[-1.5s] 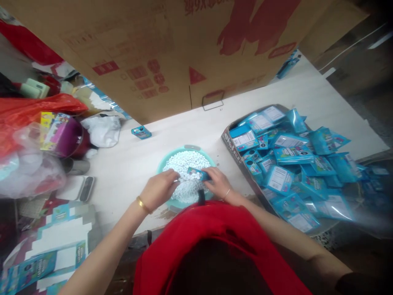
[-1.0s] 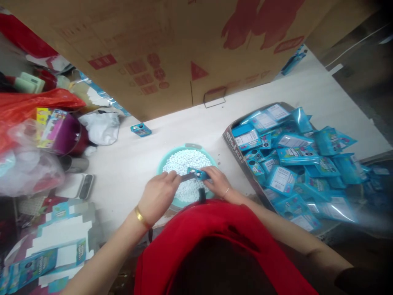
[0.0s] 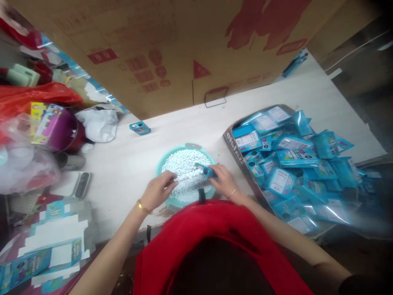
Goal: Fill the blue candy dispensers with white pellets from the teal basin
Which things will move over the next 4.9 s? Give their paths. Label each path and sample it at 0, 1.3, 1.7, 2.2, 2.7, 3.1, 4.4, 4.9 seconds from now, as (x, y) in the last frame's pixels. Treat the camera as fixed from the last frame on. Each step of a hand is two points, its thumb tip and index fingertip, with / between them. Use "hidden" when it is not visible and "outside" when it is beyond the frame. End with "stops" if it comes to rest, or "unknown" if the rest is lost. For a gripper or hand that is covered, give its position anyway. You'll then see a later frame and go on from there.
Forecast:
metal scoop: (183, 177) (185, 181) (189, 177) (174, 178) (187, 179) (185, 177) (154, 135) (144, 126)
blue candy dispenser box: (205, 170) (210, 169) (195, 174) (209, 169) (214, 168) (194, 175) (155, 141) (143, 131)
left hand: (177, 183)/(178, 179) (177, 184)/(177, 180) (176, 183)/(177, 185) (170, 181)/(170, 181) (182, 182)/(181, 179) (176, 183)/(176, 185) (150, 143)/(147, 142) (140, 133)/(138, 129)
right hand: (211, 177)/(207, 168) (214, 176)/(212, 167) (203, 180)/(198, 172) (214, 177)/(212, 167) (217, 175)/(216, 166) (203, 181)/(197, 172) unknown

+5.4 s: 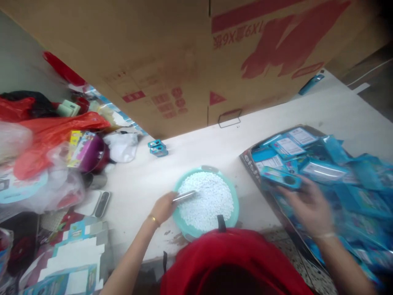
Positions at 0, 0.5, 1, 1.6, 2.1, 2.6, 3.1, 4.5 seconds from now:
metal scoop: (185, 197) (209, 203) (206, 210) (188, 204) (209, 205) (210, 208) (192, 202) (191, 200)
blue candy dispenser box: (281, 178) (245, 204) (221, 203) (224, 199) (238, 195) (217, 202) (230, 194) (230, 198)
left hand: (176, 200)/(179, 197) (209, 206)/(209, 201) (199, 219)/(200, 213) (181, 213)/(184, 210) (205, 208)/(205, 204) (200, 216)/(201, 215) (188, 207)/(189, 205) (187, 207)/(187, 205)
right hand: (276, 192)/(282, 179) (250, 213)/(251, 201) (227, 211)/(224, 201) (229, 206)/(227, 196) (240, 202)/(241, 192) (225, 208)/(220, 198) (235, 202)/(233, 193) (230, 205)/(230, 194)

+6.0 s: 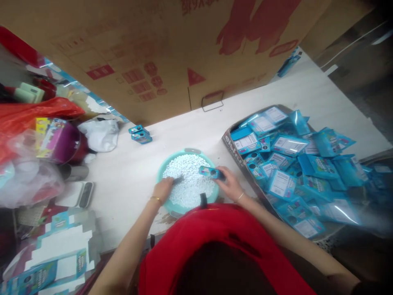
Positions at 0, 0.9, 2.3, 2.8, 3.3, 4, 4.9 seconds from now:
metal scoop: (177, 180) (189, 181) (144, 142) (157, 146) (182, 197) (189, 184) (194, 182)
blue candy dispenser box: (211, 172) (196, 178) (144, 149) (144, 142) stops
blue candy dispenser box: hidden hidden hidden (275, 141) (248, 162) (219, 185) (203, 178)
left hand: (174, 184)/(176, 183) (178, 188)/(180, 189) (144, 149)/(143, 146) (154, 152)/(152, 152) (176, 202)/(178, 201) (184, 189)/(184, 185) (179, 186)/(182, 189)
right hand: (215, 179)/(214, 170) (204, 183)/(199, 175) (271, 143)/(280, 136) (266, 146)/(275, 138) unknown

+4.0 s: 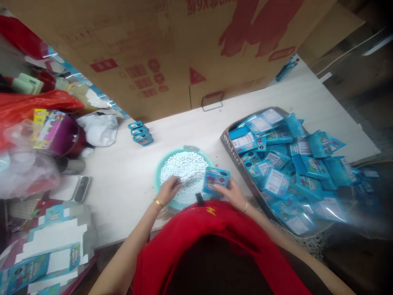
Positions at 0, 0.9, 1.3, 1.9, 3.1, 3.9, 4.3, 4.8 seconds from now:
metal scoop: (187, 180) (192, 176) (183, 177) (186, 177) (184, 182) (174, 180) (191, 179) (190, 175)
blue candy dispenser box: (216, 181) (201, 174) (213, 168) (202, 172) (207, 169) (207, 169) (214, 168) (199, 172)
left hand: (182, 185)/(182, 181) (177, 179)/(181, 183) (180, 182)/(181, 180) (177, 183)/(179, 180) (176, 185)/(178, 180) (169, 183)/(171, 183) (186, 183)/(187, 179) (179, 182)/(181, 184)
right hand: (216, 188)/(214, 178) (208, 181)/(202, 171) (215, 175)/(215, 165) (210, 178)/(203, 169) (213, 175)/(209, 166) (214, 175)/(209, 166) (219, 174)/(216, 166) (206, 178)/(199, 170)

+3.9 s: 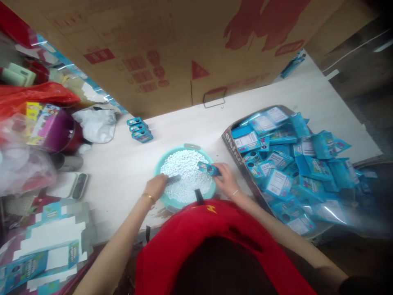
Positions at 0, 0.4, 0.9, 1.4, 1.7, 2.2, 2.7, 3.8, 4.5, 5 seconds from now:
metal scoop: (174, 179) (191, 178) (191, 175) (177, 182) (192, 181) (190, 176) (201, 172) (159, 146) (186, 179) (182, 182)
blue candy dispenser box: (208, 169) (215, 168) (199, 172) (213, 168) (216, 169) (199, 173) (198, 178) (144, 139) stops
blue candy dispenser box: hidden hidden hidden hidden hidden hidden hidden (254, 161) (224, 185) (207, 170)
left hand: (169, 182)/(171, 182) (186, 183)/(187, 178) (180, 183)/(182, 185) (172, 185)/(174, 185) (187, 185)/(187, 182) (179, 183)/(181, 183) (188, 184)/(190, 168) (152, 154)/(152, 151) (186, 181)/(187, 178) (174, 185)/(177, 179)
right hand: (215, 175)/(210, 166) (220, 174)/(218, 165) (207, 178)/(200, 169) (219, 176)/(215, 166) (220, 176)/(218, 167) (208, 179)/(201, 170) (198, 182)/(195, 172) (263, 161)/(264, 148) (228, 192)/(230, 180) (213, 178)/(211, 170)

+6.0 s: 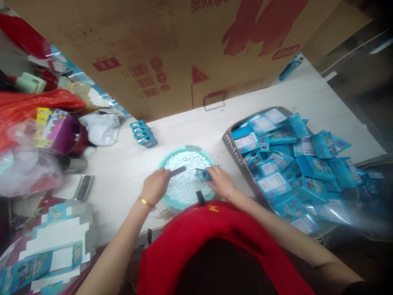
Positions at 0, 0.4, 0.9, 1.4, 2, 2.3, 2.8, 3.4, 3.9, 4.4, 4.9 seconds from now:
metal scoop: (177, 171) (190, 177) (186, 178) (180, 169) (191, 176) (187, 178) (182, 171) (192, 179) (192, 176) (176, 177) (188, 179)
blue candy dispenser box: (204, 174) (210, 177) (201, 174) (202, 174) (215, 168) (202, 172) (201, 172) (215, 167) (197, 175) (210, 169) (213, 168)
left hand: (169, 179)/(170, 177) (190, 178)/(192, 175) (177, 184)/(180, 181) (171, 177)/(171, 176) (185, 181)/(186, 177) (180, 184)/(182, 179) (170, 179)/(172, 178) (188, 183)/(189, 179) (179, 181)/(185, 176) (172, 180)/(173, 180) (182, 183)/(182, 178)
right hand: (208, 179)/(205, 172) (210, 183)/(210, 177) (205, 181)/(201, 172) (206, 180)/(203, 170) (216, 174)/(217, 164) (208, 179)/(202, 169) (206, 179)/(202, 169) (217, 173)/(217, 164) (205, 181)/(198, 172) (213, 176)/(211, 166) (216, 174)/(216, 165)

